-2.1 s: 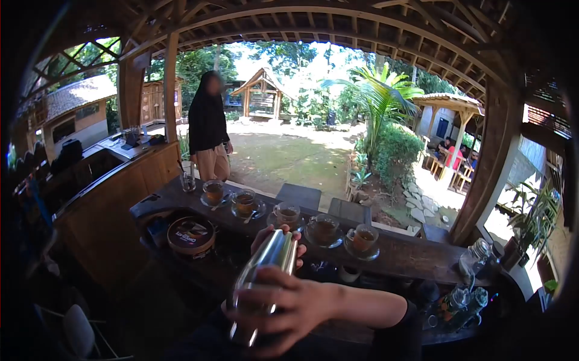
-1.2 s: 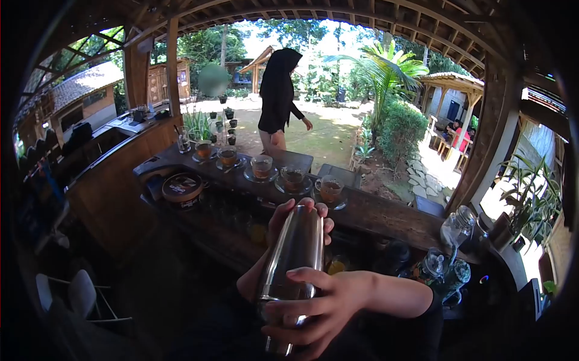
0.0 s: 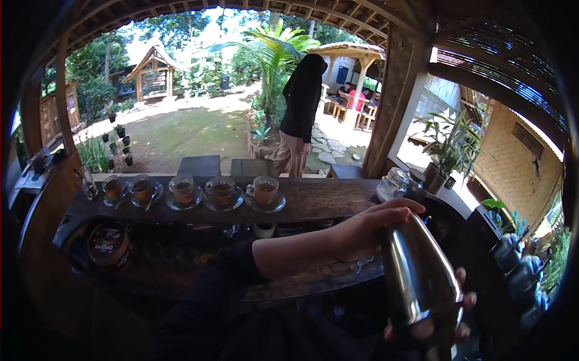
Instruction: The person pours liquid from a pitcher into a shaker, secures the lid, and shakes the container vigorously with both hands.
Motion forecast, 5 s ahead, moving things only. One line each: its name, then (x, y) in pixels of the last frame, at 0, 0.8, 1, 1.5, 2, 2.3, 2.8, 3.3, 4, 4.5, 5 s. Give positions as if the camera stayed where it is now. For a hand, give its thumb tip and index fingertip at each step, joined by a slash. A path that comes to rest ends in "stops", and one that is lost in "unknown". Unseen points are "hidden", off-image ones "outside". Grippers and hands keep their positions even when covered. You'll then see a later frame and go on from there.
stainless steel cocktail shaker: (422, 282) (470, 256) (471, 263) (475, 240) (475, 253) (461, 234) (450, 235) (430, 273) (444, 241) (480, 258) (484, 277)
left hand: (401, 205)/(412, 208) (439, 211)/(446, 219) (448, 215)/(452, 224) (446, 224)/(447, 230) (451, 223)/(455, 228) (434, 218)/(439, 225) (420, 213)/(429, 220) (411, 209)/(423, 217) (419, 218)/(427, 226) (456, 230)/(461, 239) (476, 226)/(480, 233)
right hand: (396, 307)/(469, 279) (450, 282)/(500, 249) (446, 293)/(498, 275) (461, 267)/(506, 262) (469, 275)/(505, 265) (460, 258)/(497, 247) (440, 258)/(494, 248) (394, 308)/(455, 314) (432, 268)/(484, 259) (466, 281)/(507, 275) (461, 304)/(497, 306)

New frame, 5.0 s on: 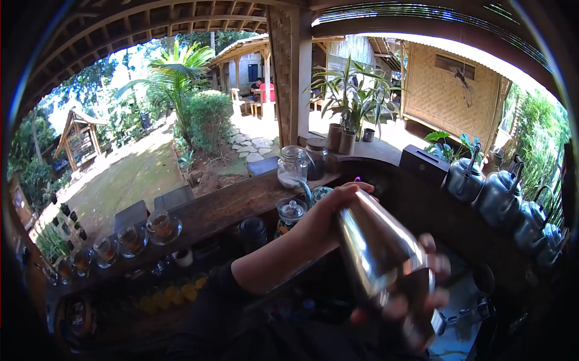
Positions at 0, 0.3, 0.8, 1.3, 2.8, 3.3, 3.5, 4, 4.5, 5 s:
stainless steel cocktail shaker: (387, 257) (350, 201) (193, 246) (69, 307) (67, 311) (68, 281) (104, 342) (138, 337) (138, 292) (121, 252)
left hand: (349, 186)/(369, 189) (308, 189)/(329, 190) (192, 184)/(219, 181) (55, 256)/(57, 249) (66, 286)/(67, 278) (75, 288)/(76, 279) (72, 300)/(73, 291) (113, 296)/(116, 284) (136, 277)/(146, 262) (133, 264)/(143, 252)
right hand: (356, 306)/(423, 304) (326, 231)/(389, 197) (165, 287)/(150, 298) unknown

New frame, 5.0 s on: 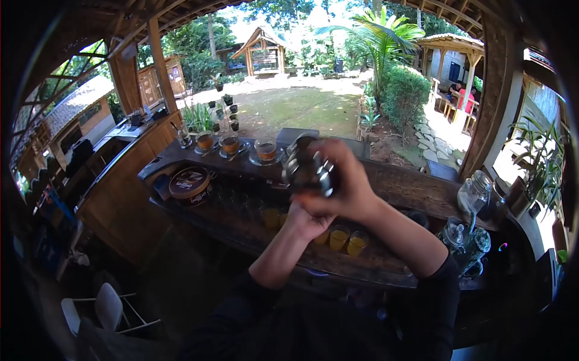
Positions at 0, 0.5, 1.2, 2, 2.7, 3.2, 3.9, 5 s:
stainless steel cocktail shaker: (309, 169) (256, 149) (279, 198) (313, 287) (243, 185) (191, 177) (201, 195) (291, 300)
left hand: (303, 183)/(321, 180) (271, 164)/(287, 160) (297, 151)/(316, 155) (297, 206)/(320, 205) (235, 193)/(249, 189) (194, 169)/(205, 167) (207, 168)/(218, 164) (292, 222)/(313, 230)
right hand: (301, 207)/(303, 169) (238, 180)/(226, 142) (268, 239)/(242, 240) (323, 336)/(328, 358) (225, 227)/(226, 181) (176, 207)/(168, 177) (191, 222)/(177, 212) (301, 349)/(291, 360)

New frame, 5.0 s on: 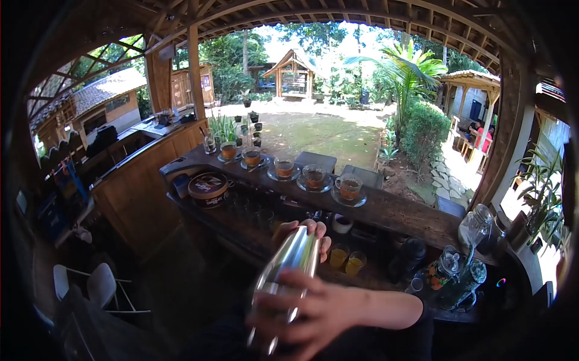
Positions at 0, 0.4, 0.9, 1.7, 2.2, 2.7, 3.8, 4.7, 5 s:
stainless steel cocktail shaker: (284, 282) (268, 248) (222, 224) (226, 195) (230, 231) (262, 302) (263, 187) (258, 168) (240, 200)
left hand: (296, 221)/(313, 230) (270, 202)/(290, 210) (236, 172)/(252, 177) (239, 182)/(249, 184) (251, 188)/(266, 195) (264, 237)/(286, 248) (257, 191)/(264, 189) (255, 179)/(270, 175) (258, 166)/(267, 171)
right hand: (284, 323)/(273, 327) (267, 293)/(255, 282) (220, 258)/(200, 272) (208, 213)/(202, 189) (216, 266)/(199, 270) (259, 352)/outside (252, 218)/(251, 183) (235, 185)/(238, 160) (224, 231)/(211, 225)

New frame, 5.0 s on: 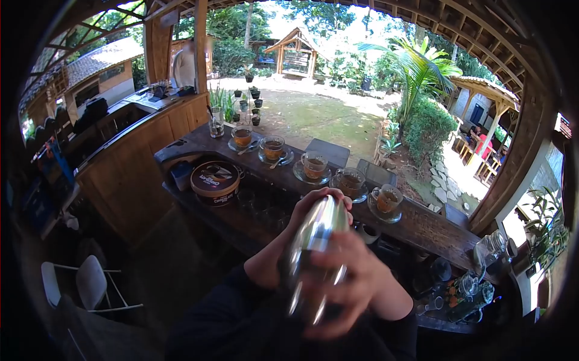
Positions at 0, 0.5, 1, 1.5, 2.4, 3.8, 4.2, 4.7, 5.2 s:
stainless steel cocktail shaker: (317, 253) (370, 240) (389, 260) (362, 274) (328, 284) (394, 307) (338, 270) (296, 223) (341, 220)
left hand: (323, 188)/(338, 198) (347, 228)/(369, 229) (360, 253)/(379, 253) (336, 230)/(357, 230) (336, 204)/(354, 212) (381, 226)/(400, 237) (336, 195)/(355, 209) (308, 172)/(320, 176) (328, 200)/(340, 196)
right hand: (306, 307)/(309, 323) (360, 278)/(386, 236) (380, 300)/(417, 257) (359, 317)/(378, 289) (322, 334)/outside outside (330, 329)/(329, 347) (288, 272)/(283, 283) (334, 251)/(344, 232)

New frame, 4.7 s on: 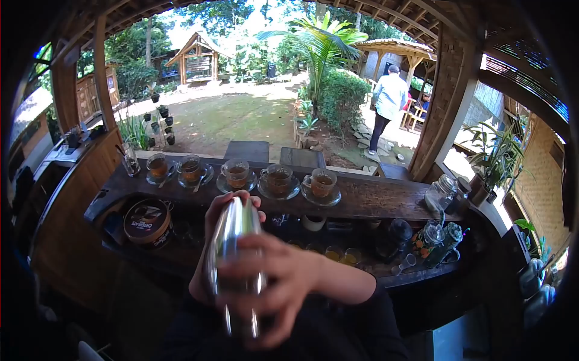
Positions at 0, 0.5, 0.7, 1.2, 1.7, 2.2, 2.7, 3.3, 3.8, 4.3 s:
stainless steel cocktail shaker: (236, 260) (282, 236) (328, 278) (459, 298) (496, 308) (508, 286) (491, 247) (473, 286) (469, 299) (500, 292)
left hand: (229, 195)/(244, 194) (261, 217)/(272, 207) (297, 215)/(321, 217) (422, 251)/(433, 233) (510, 270)/(509, 259) (505, 236)/(502, 241) (466, 209)/(468, 223) (462, 217)/(467, 227) (476, 236)/(483, 234) (501, 233)/(501, 237)
right hand: (252, 316)/(253, 334) (288, 273)/(290, 259) (348, 335)/(365, 343) (444, 331)/(494, 328) (471, 330)/(507, 330) (489, 301)/(530, 295) (485, 255)/(526, 273) (448, 293)/(517, 294) (435, 300)/(501, 304) (473, 313)/(521, 308)

